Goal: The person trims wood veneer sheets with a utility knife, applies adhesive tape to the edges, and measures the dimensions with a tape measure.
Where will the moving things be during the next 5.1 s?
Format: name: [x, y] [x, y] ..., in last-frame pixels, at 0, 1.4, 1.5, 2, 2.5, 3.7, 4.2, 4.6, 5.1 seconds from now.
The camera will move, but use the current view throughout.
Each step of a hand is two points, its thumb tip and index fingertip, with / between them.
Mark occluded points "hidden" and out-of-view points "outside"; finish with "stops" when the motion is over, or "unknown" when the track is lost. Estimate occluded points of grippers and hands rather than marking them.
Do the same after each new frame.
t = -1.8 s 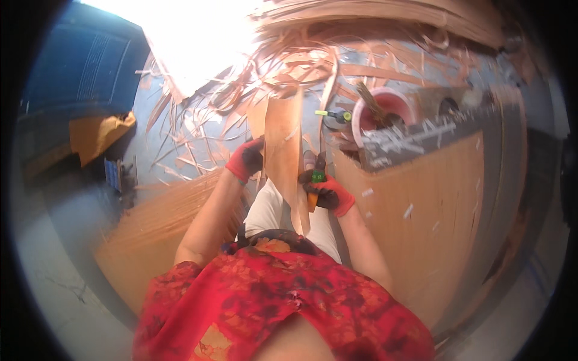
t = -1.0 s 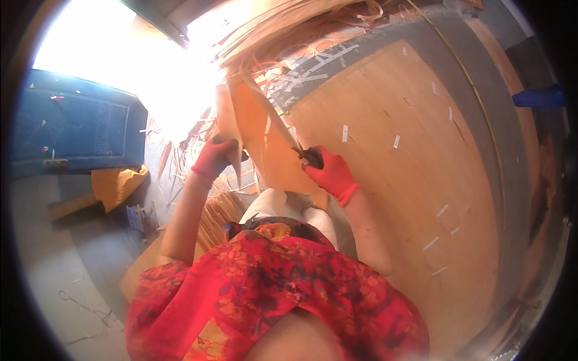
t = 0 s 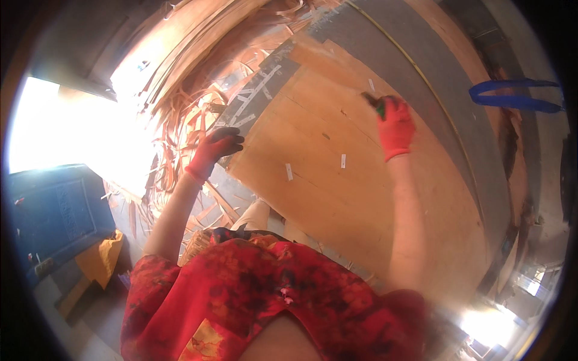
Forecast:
green and orange utility knife: [377, 106] [397, 139] [409, 134] [403, 142] [389, 198] [180, 165] [207, 196] [226, 213] [216, 209]
long jagged veneer piece: [339, 70] [365, 78] [379, 70] [284, 42] [164, 167] [143, 226] hidden hidden hidden
left hand: [230, 137]/[237, 131] [326, 40]/[335, 46] [335, 31]/[343, 37] [236, 48]/[244, 42] [141, 193]/[142, 186] [129, 229]/[135, 227] [137, 173]/[143, 171] [179, 164]/[185, 160] [190, 142]/[197, 139]
right hand: [382, 112]/[385, 100] [398, 130]/[399, 113] [407, 124]/[411, 106] [410, 128]/[407, 109] [397, 180]/[395, 172] [177, 155]/[179, 157] [201, 187]/[204, 183] [223, 207]/[224, 203] [210, 230]/[209, 226]

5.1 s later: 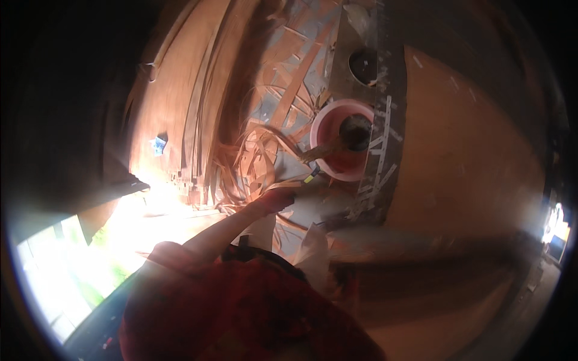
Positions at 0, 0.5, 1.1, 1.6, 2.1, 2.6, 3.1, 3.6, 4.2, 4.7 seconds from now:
green and orange utility knife: [346, 248] [332, 248] [326, 244] [323, 233] [343, 233] [374, 233] [403, 213] [396, 241] [372, 172] [394, 229]
small rectangular veneer piece: hidden hidden hidden hidden hidden hidden hidden hidden [387, 158] [410, 212]
large taped veneer sheet: [465, 153] [465, 153] [465, 153] [383, 187] [410, 137] [424, 149] [445, 154] [439, 149] [445, 134] [435, 158]
left hand: [294, 203]/[296, 195] [304, 220]/[305, 214] [339, 191]/[340, 179] [348, 227]/[348, 223] [339, 227]/[342, 223] [381, 239]/[392, 237] [428, 224]/[445, 221] [430, 214]/[446, 207] [427, 211]/[443, 202] [428, 217]/[446, 202]
right hand: [347, 268]/[342, 265] [329, 243]/[330, 236] [329, 240]/[328, 234] [331, 235]/[334, 226] [382, 248]/[393, 243] [392, 233]/[401, 226] [428, 207]/[431, 200] [400, 234]/[403, 229] [371, 175]/[372, 174] [394, 229]/[395, 226]

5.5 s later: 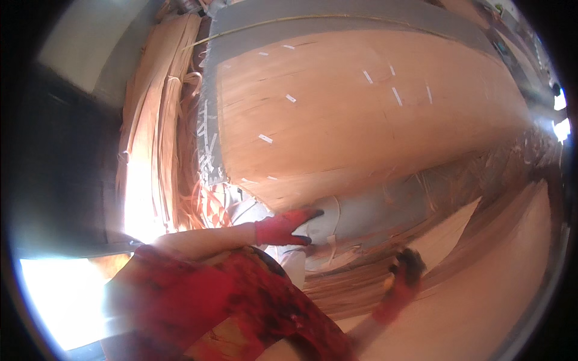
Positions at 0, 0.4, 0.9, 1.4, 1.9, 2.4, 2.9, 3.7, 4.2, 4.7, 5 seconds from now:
green and orange utility knife: [395, 269] [298, 139] [271, 148] [295, 67] [316, 80] [310, 75] [293, 69] [304, 90] [302, 87] [301, 84] [299, 73]
small rectangular veneer piece: [446, 235] [343, 80] [267, 90] [271, 105] [260, 108] [285, 120] [275, 105] [275, 105] [276, 103] [275, 102] [272, 100]
left hand: [309, 244]/[319, 213] [298, 175]/[286, 134] [255, 133]/[266, 131] [243, 150]/[246, 135] [213, 118]/[219, 104] unknown
right hand: [404, 263]/[405, 255] [284, 138]/[288, 133] [266, 151]/[268, 147] [290, 72]/[279, 57] [320, 85]/[306, 82] [310, 81]/[308, 79] [294, 75]/[290, 71] [305, 93]/[294, 84] [304, 90]/[295, 83] [303, 87]/[292, 79] [295, 80]/[290, 74]

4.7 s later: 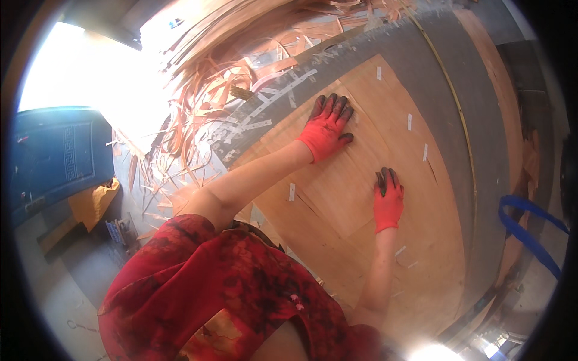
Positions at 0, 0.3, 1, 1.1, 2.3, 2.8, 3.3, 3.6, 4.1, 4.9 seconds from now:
green and orange utility knife: [380, 183] [392, 185] [360, 114] [363, 119] [371, 144] [383, 174] [380, 208] [381, 239] [371, 192] [289, 143]
left hand: [351, 137]/[350, 108] [349, 132]/[349, 106] [340, 126]/[343, 108] [339, 126]/[342, 108] [337, 122]/[341, 106] [336, 120]/[341, 106] [334, 118]/[338, 105] [336, 119]/[339, 104] [332, 120]/[337, 105] [299, 122]/[333, 112]
right hand: [377, 186]/[385, 170] [382, 184]/[391, 169] [362, 114]/[362, 107] [360, 112]/[362, 103] [381, 157]/[368, 134] [394, 191]/[385, 167] [378, 220]/[385, 201] [379, 243]/[392, 227] [370, 189]/[377, 181] [296, 157]/[286, 135]

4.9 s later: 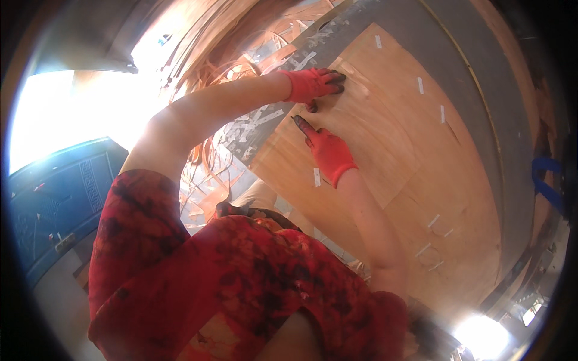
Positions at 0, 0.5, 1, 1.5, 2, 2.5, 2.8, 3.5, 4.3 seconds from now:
green and orange utility knife: [304, 129] [349, 164] [348, 164] [352, 165] [414, 171] [432, 179] [356, 158] [369, 156] [369, 156]
small rectangular veneer piece: [357, 137] [356, 137] [366, 144] [374, 141] [371, 142] [375, 141] [378, 128] [365, 122] [365, 129]
left hand: [310, 107]/[343, 90] [310, 108]/[341, 90] [357, 141]/[373, 126] [368, 139]/[381, 118] [366, 140]/[378, 119] [367, 139]/[379, 119] [363, 128]/[377, 108] [371, 135]/[380, 115] [371, 126]/[381, 110]
right hand: [314, 142]/[300, 122] [354, 175]/[346, 155] [357, 179]/[346, 162] [364, 179]/[349, 160] [418, 176]/[413, 172] [441, 188]/[429, 174] [377, 170]/[369, 155] [392, 192]/[394, 185] [351, 221]/[361, 211]

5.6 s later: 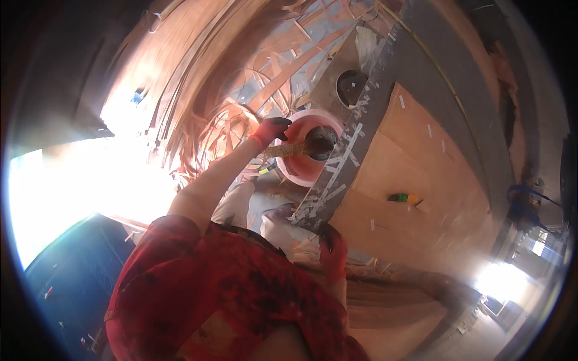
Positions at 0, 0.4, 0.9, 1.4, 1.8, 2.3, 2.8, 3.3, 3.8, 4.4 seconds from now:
curled white tape strip: [155, 19] [155, 19] [155, 19] [155, 19] [155, 19] [155, 19] [155, 19] [151, 19] outside [196, 14]
left hand: [286, 126]/[291, 123] [258, 87]/[263, 83] [310, 31]/[308, 45] [355, 43]/[362, 36] [353, 36]/[357, 33] [185, 83]/[183, 85] [151, 63]/[150, 61] [158, 36]/[160, 32] [191, 36]/[198, 29] [206, 7]/[224, 11]
right hand: [323, 239]/[326, 228] [316, 229]/[320, 217] [319, 155]/[324, 144] [332, 109]/[338, 105] [325, 93]/[329, 89] [306, 106]/[309, 98] [268, 90]/[270, 89] [248, 59]/[248, 58] [214, 21]/[211, 22] [216, 57]/[212, 52]

